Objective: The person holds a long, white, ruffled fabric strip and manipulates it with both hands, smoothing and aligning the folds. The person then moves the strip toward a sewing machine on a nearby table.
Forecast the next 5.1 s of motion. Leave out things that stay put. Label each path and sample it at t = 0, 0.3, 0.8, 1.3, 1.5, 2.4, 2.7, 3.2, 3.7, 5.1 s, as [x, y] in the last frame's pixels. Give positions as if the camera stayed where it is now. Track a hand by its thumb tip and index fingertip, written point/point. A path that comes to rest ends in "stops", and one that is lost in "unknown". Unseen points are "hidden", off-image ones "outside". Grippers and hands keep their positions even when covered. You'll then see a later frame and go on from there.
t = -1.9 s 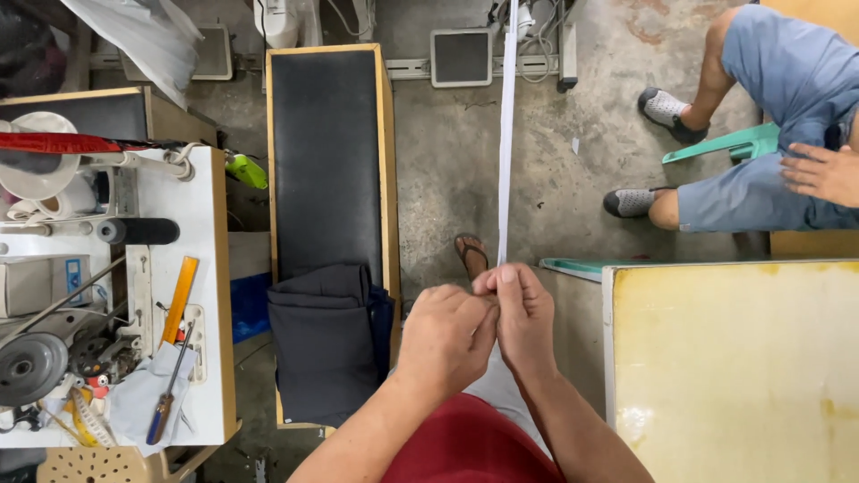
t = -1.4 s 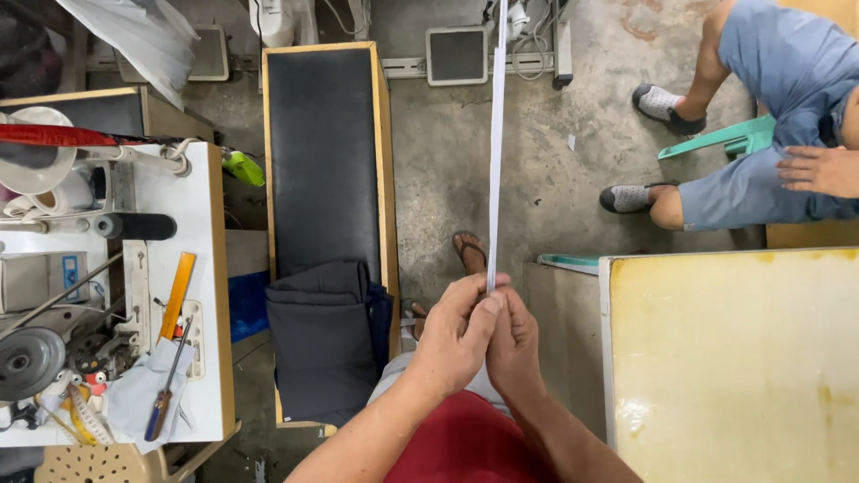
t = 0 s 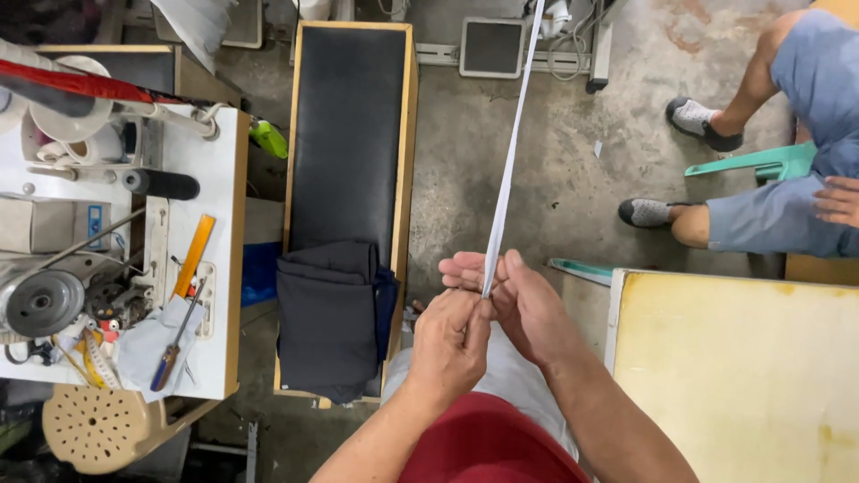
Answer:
long white fabric strip: [511, 154] [514, 170] [511, 166] [513, 181] [509, 171] [496, 176] [496, 189] [499, 188] [522, 193] [497, 232]
left hand: [480, 306]/[475, 330] [485, 309]/[490, 336] [485, 309]/[479, 331] [482, 328]/[499, 301] [487, 309]/[509, 303] [470, 304]/[476, 320] [468, 334]/[474, 349] [466, 343]/[472, 357] [458, 354]/[463, 358] [468, 368]/[472, 385]
right hand: [512, 255]/[454, 262] [495, 310]/[479, 287] [493, 284]/[480, 301] [498, 318]/[476, 342] [487, 318]/[467, 338] [517, 288]/[485, 278] [488, 300]/[439, 301] [476, 319]/[465, 329] [502, 339]/[481, 356] [476, 357]/[466, 344]

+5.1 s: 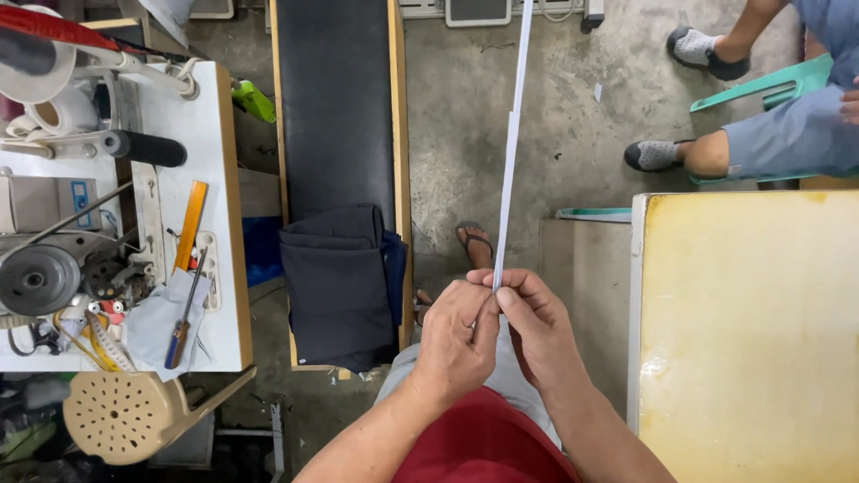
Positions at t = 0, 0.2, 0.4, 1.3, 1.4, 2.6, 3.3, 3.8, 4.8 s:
long white fabric strip: [511, 150] [511, 145] [515, 140] [501, 156] [487, 152] [519, 196] [530, 197] [501, 230] [516, 217]
left hand: [494, 299]/[500, 317] [496, 297]/[497, 313] [497, 299]/[496, 313] [488, 284]/[503, 299] [470, 284]/[484, 294] [488, 331]/[502, 301] [523, 333]/[534, 337] [486, 354]/[489, 363] [477, 369]/[480, 371]
right hand: [500, 289]/[487, 279] [496, 281]/[486, 284] [509, 265]/[493, 287] [489, 299]/[469, 319] [485, 299]/[469, 318] [521, 313]/[498, 335] [516, 339]/[497, 364] [499, 338]/[468, 316] [506, 335]/[492, 351]

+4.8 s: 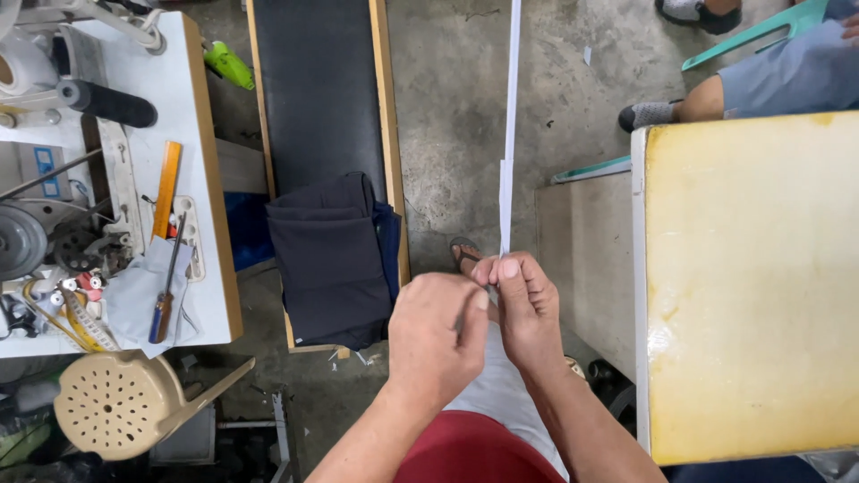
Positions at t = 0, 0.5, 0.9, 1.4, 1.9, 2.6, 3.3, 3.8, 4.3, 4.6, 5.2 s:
long white fabric strip: [510, 134] [496, 149] [482, 138] [488, 164] [494, 153] [500, 183] [490, 187] [491, 193] [493, 186] [504, 199] [488, 200]
left hand: [477, 299]/[481, 304] [486, 298]/[507, 283] [474, 287]/[477, 289] [477, 315]/[482, 310] [481, 313]/[485, 308] [489, 330]/[511, 319] [484, 331]/[481, 331] [477, 341]/[483, 333] [477, 339]/[483, 339] [459, 375]/[463, 344] [477, 351]/[498, 336]
right hand: [507, 264]/[492, 285] [489, 306]/[470, 314] [500, 287]/[484, 295] [487, 309]/[460, 283] [494, 276]/[482, 299] [492, 332]/[468, 309] [498, 309]/[456, 297] [486, 332]/[475, 323] [492, 314]/[477, 328] [503, 339]/[487, 356] [480, 355]/[462, 352]

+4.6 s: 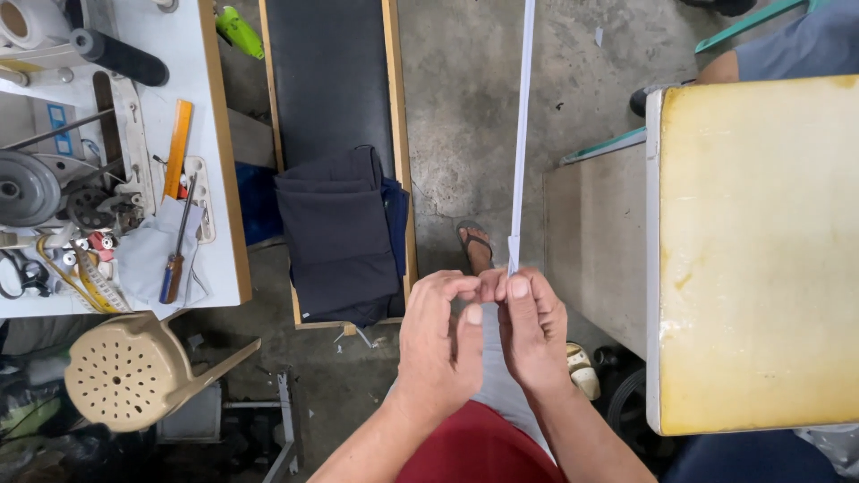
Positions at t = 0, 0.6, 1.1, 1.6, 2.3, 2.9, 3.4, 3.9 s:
long white fabric strip: [521, 141] [503, 148] [485, 145] [496, 160] [509, 156] [515, 179] [482, 172] [504, 182]
left hand: [473, 312]/[476, 288] [489, 300]/[510, 287] [476, 292]/[476, 297] [482, 319]/[485, 312] [493, 318]/[498, 307] [494, 345]/[509, 314] [469, 322]/[485, 331] [450, 366]/[466, 377]
right hand: [517, 283]/[500, 302] [492, 307]/[474, 306] [520, 276]/[494, 264] [488, 311]/[473, 296] [500, 297]/[486, 301] [509, 331]/[492, 346] [512, 328]/[497, 333] [494, 314]/[482, 334]

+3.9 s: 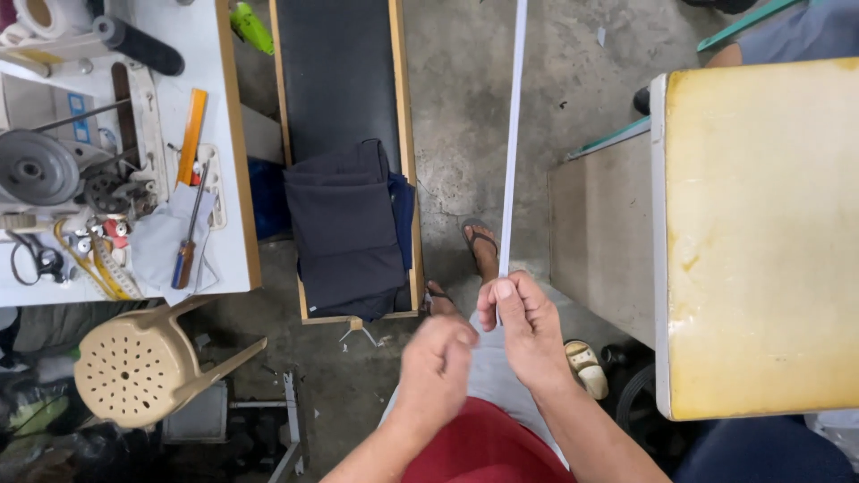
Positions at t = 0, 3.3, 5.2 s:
long white fabric strip: [511, 154] [519, 48] outside
left hand: [459, 338]/[475, 348] [521, 27]/[533, 39] unknown
right hand: [502, 285]/[490, 306] [502, 300]/[518, 314] outside

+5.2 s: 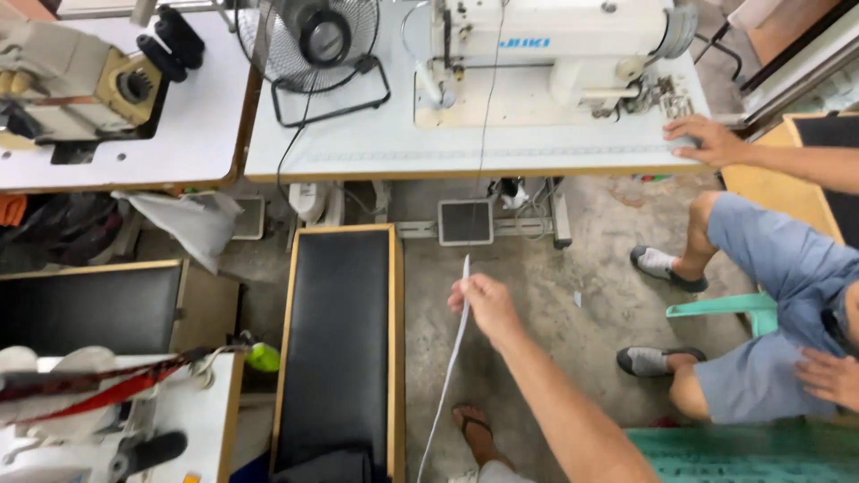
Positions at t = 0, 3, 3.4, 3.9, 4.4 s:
long white fabric strip: [451, 362] outside outside outside outside
right hand: [465, 285]/[456, 291] outside outside outside outside

